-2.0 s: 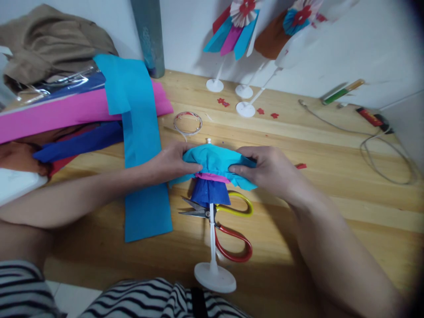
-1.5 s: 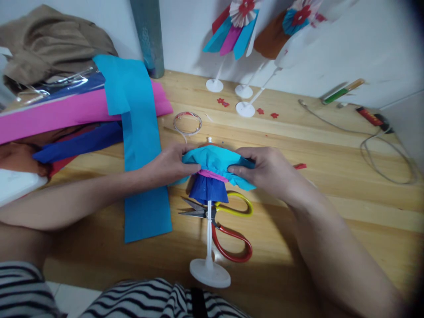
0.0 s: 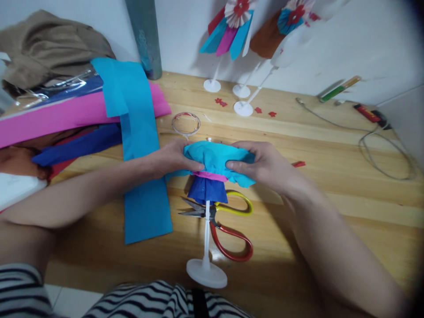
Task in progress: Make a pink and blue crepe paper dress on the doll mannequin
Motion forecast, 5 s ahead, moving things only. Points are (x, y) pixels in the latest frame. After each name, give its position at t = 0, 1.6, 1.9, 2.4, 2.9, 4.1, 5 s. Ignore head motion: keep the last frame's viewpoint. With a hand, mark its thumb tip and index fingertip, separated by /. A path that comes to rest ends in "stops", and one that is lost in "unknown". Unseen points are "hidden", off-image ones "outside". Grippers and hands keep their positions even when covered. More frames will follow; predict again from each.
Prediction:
white doll mannequin with pink and blue crepe paper dress: (209, 178) (207, 170) (197, 170) (199, 180) (198, 176) (198, 175) (198, 179)
right hand: (223, 166)/(226, 163) (199, 213)/(196, 220) (198, 225)/(176, 209) (218, 182)/(207, 167) (213, 177)/(210, 183) (217, 182)/(208, 186) (220, 194)/(211, 195)

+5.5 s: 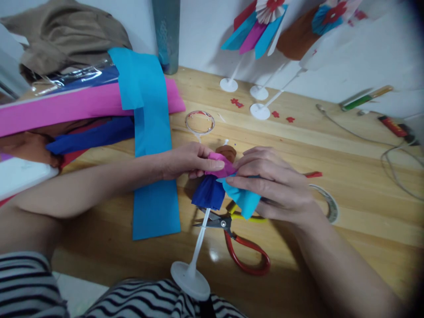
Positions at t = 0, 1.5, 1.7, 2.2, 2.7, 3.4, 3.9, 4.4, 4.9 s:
left hand: (231, 168)/(209, 174) (226, 181)/(218, 176) (227, 181)/(216, 177) (226, 181)/(212, 179) (234, 187)/(229, 176) (219, 172)/(208, 171) (228, 158)/(215, 165) (212, 179)/(210, 177) (214, 181)/(212, 181)
right hand: (237, 191)/(225, 193) (231, 159)/(231, 146) (228, 158)/(226, 148) (235, 155)/(233, 151) (231, 156)/(227, 154) (254, 160)/(261, 146) (234, 178)/(224, 179) (225, 171)/(227, 137) (231, 176)/(234, 171)

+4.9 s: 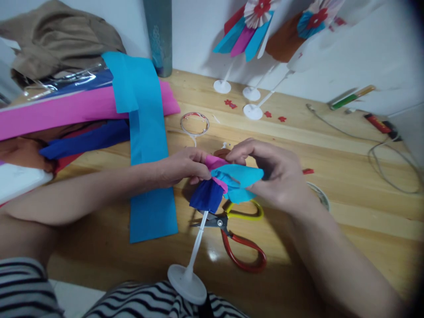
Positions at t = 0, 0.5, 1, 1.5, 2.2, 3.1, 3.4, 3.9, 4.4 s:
left hand: (209, 181)/(207, 181) (218, 166)/(209, 174) (222, 167)/(207, 176) (218, 165)/(212, 176) (223, 167)/(213, 176) (224, 167)/(216, 172) (225, 164)/(220, 171) (220, 163)/(222, 166) (221, 170)/(213, 169)
right hand: (224, 175)/(227, 171) (225, 190)/(224, 181) (222, 192)/(222, 188) (224, 190)/(219, 183) (221, 180)/(222, 175) (223, 178)/(223, 169) (216, 180)/(214, 171) (211, 180)/(205, 171) (212, 180)/(205, 172)

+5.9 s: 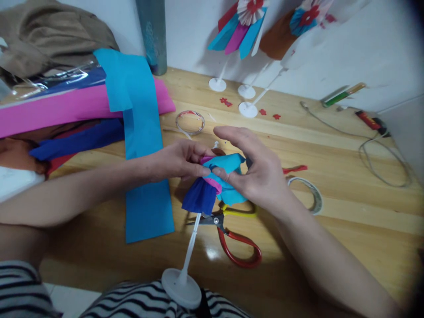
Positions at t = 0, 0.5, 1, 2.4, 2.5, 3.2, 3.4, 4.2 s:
white doll mannequin with pink and blue crepe paper dress: (206, 185) (205, 184) (192, 179) (190, 181) (190, 180) (220, 177) (222, 181) (213, 186)
left hand: (220, 179)/(218, 174) (206, 172)/(206, 166) (183, 160)/(184, 152) (173, 183)/(176, 175) (172, 180)/(177, 171) (190, 170)/(202, 150) (186, 184)/(205, 153) (203, 117)/(207, 154)
right hand: (211, 167)/(207, 135) (233, 157)/(229, 139) (240, 162)/(230, 155) (208, 168)/(216, 175) (206, 167)/(213, 170) unknown

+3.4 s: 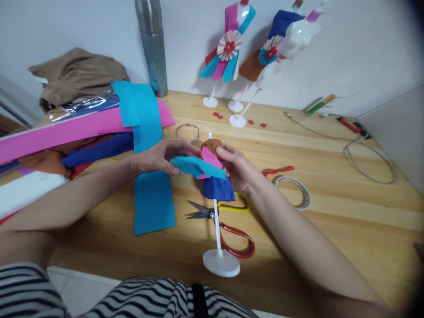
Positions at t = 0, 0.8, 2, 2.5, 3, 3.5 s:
white doll mannequin with pink and blue crepe paper dress: (213, 178) (205, 180) stops
left hand: (183, 177)/(198, 155) (194, 128)/(201, 157) (210, 167)/(208, 168) (211, 169)/(209, 168) (204, 160)/(209, 143) (208, 170)/(210, 152)
right hand: (210, 148)/(211, 148) (196, 177)/(195, 169) (201, 166)/(211, 173) (203, 165)/(210, 171) (200, 163)/(211, 169) (203, 160)/(209, 165)

